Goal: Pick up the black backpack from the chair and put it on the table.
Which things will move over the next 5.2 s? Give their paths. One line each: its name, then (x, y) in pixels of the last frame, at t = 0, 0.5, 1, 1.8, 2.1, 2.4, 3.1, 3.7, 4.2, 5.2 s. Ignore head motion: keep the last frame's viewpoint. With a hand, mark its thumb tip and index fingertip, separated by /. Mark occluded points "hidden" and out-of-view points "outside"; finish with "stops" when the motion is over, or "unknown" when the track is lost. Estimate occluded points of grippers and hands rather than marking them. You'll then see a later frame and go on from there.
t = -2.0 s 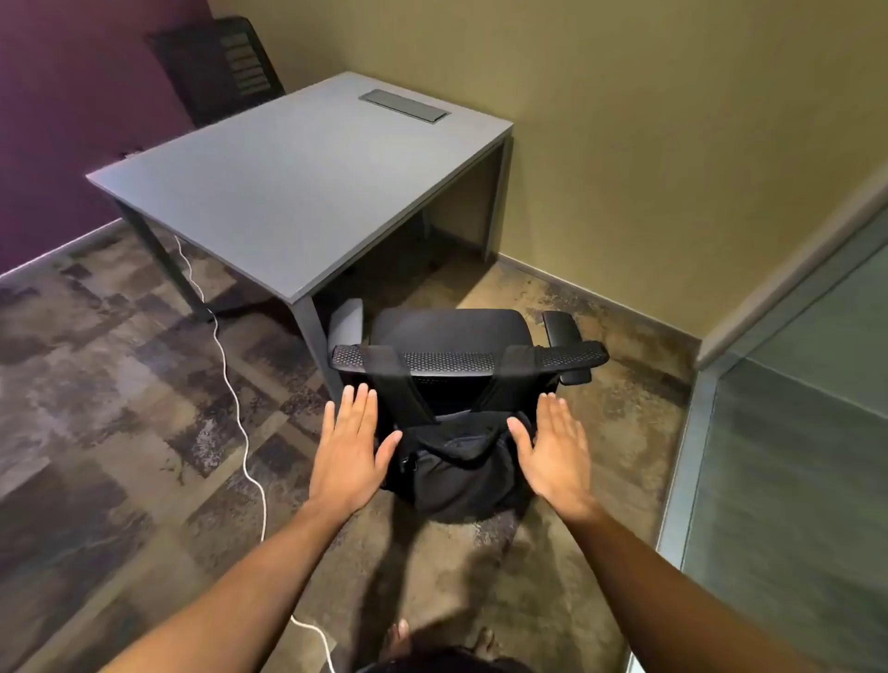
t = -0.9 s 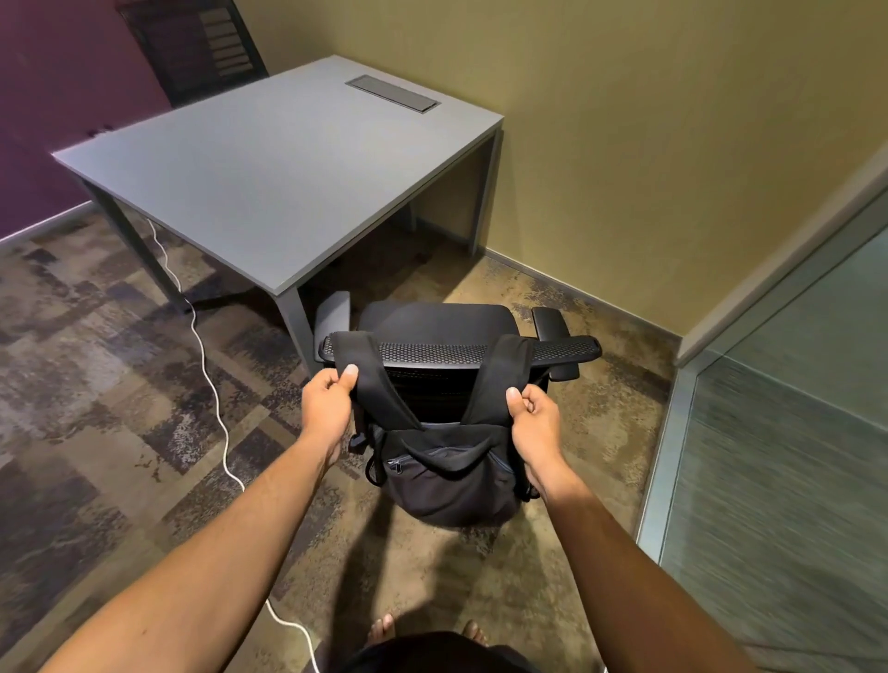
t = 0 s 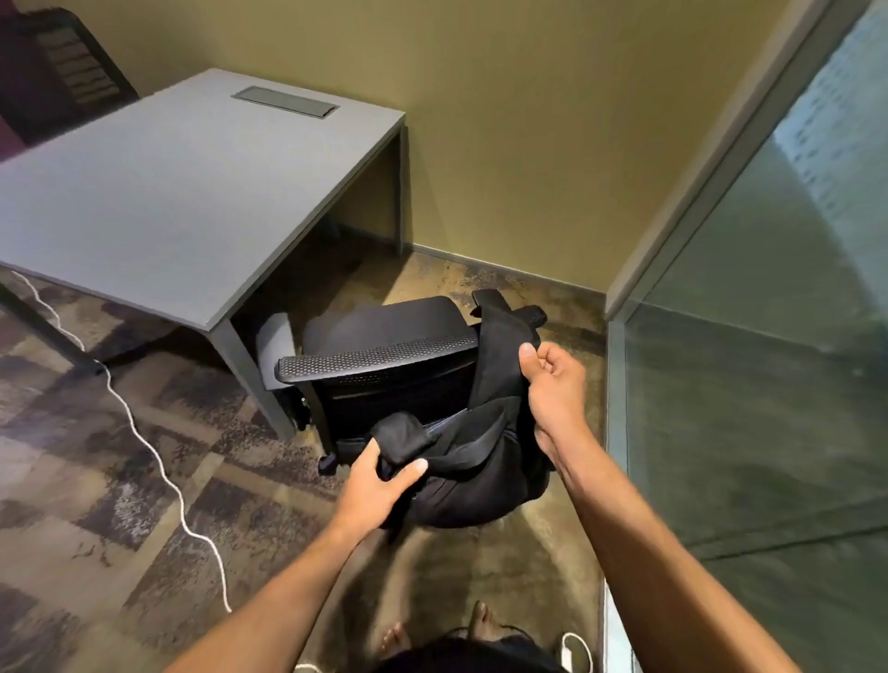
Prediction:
black backpack: (469, 455) (546, 457) (643, 445) (693, 310) (684, 252) (667, 203) (609, 143) (535, 107) (489, 76) (412, 12)
left hand: (425, 465)/(411, 442) (486, 429)/(495, 416) (611, 388)/(623, 382) (660, 244)/(666, 240) (655, 197)/(671, 186) (636, 161)/(643, 155) (572, 116)/(572, 108) (498, 92)/(498, 88) (449, 57)/(450, 52) outside
right hand: (523, 346)/(537, 370) (656, 343)/(663, 366) (785, 359)/(779, 377) (767, 269)/(762, 273) (755, 210)/(747, 219) (730, 153)/(717, 171) (633, 101)/(631, 105) (556, 65)/(550, 73) (492, 34)/(491, 40) outside

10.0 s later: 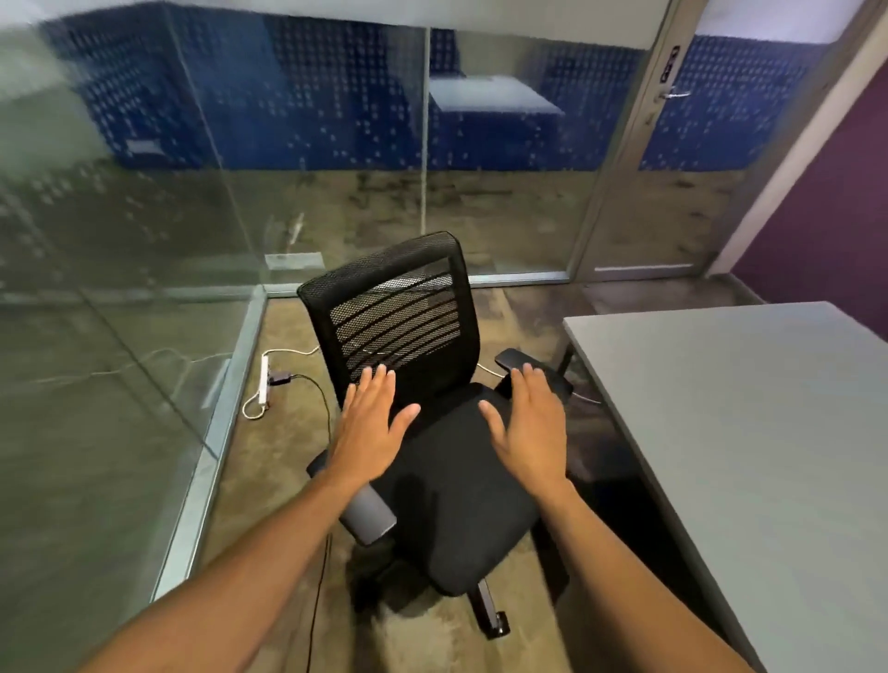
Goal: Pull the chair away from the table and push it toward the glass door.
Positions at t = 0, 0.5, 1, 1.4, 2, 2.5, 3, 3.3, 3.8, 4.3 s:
left hand: (412, 403)/(387, 368) (240, 404)/(204, 378) (155, 391)/(112, 378) (125, 366)/(89, 355) (83, 309)/(62, 294) (124, 271)/(105, 256) (182, 221)/(168, 207) (220, 200)/(210, 187) (284, 190)/(284, 176) (342, 192)/(353, 181)
right hand: (485, 401)/(516, 372) (331, 376)/(357, 342) (251, 350)/(269, 318) (206, 330)/(231, 301) (159, 293)/(193, 267) (188, 263)/(217, 242) (240, 225)/(266, 210) (273, 208)/(299, 195) (328, 197)/(355, 189) (372, 199)/(401, 198)

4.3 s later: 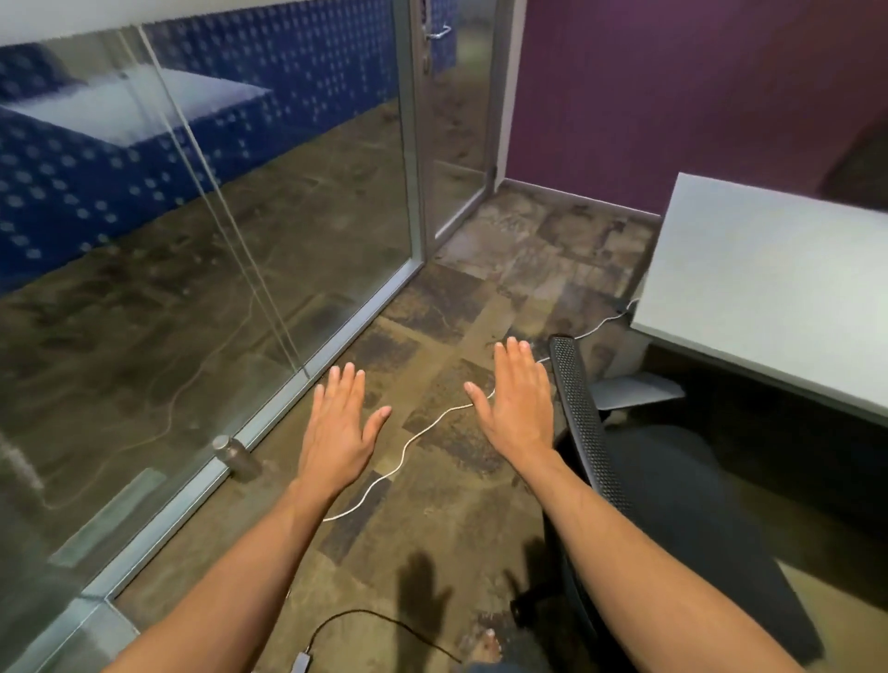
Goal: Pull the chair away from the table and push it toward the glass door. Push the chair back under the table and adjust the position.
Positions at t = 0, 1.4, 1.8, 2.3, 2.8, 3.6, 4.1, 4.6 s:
black mesh-back office chair: (631, 506) (631, 506) (628, 523) (634, 518) (675, 526) (795, 539) (863, 531) outside
left hand: (385, 406)/(355, 369) (598, 383)/(615, 355) (604, 402)/(602, 395) (626, 396)/(602, 398) (675, 413)/(649, 419) (825, 447)/(788, 457) outside/(870, 466) outside
right hand: (471, 381)/(504, 344) (690, 516)/(754, 557) (673, 536)/(666, 571) (708, 575)/(686, 585) (802, 596)/(776, 608) outside outside outside

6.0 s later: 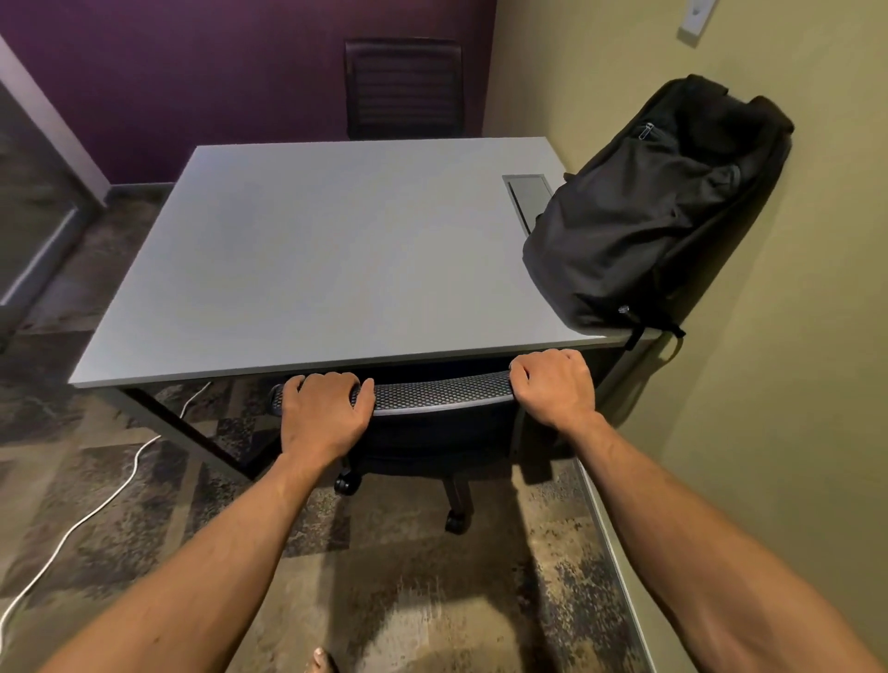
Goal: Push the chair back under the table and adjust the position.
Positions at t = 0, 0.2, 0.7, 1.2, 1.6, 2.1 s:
black mesh-back office chair: (430, 419) (428, 404) (426, 386) (417, 390) stops
left hand: (368, 378)/(354, 405) (369, 362)/(354, 389) (354, 346)/(342, 374) (356, 349)/(349, 366) (357, 350)/(352, 363) (369, 340)/(355, 311)
right hand: (520, 361)/(528, 388) (517, 348)/(525, 373) (501, 334)/(513, 362) (501, 340)/(507, 366) (505, 344)/(507, 367) (485, 335)/(503, 310)

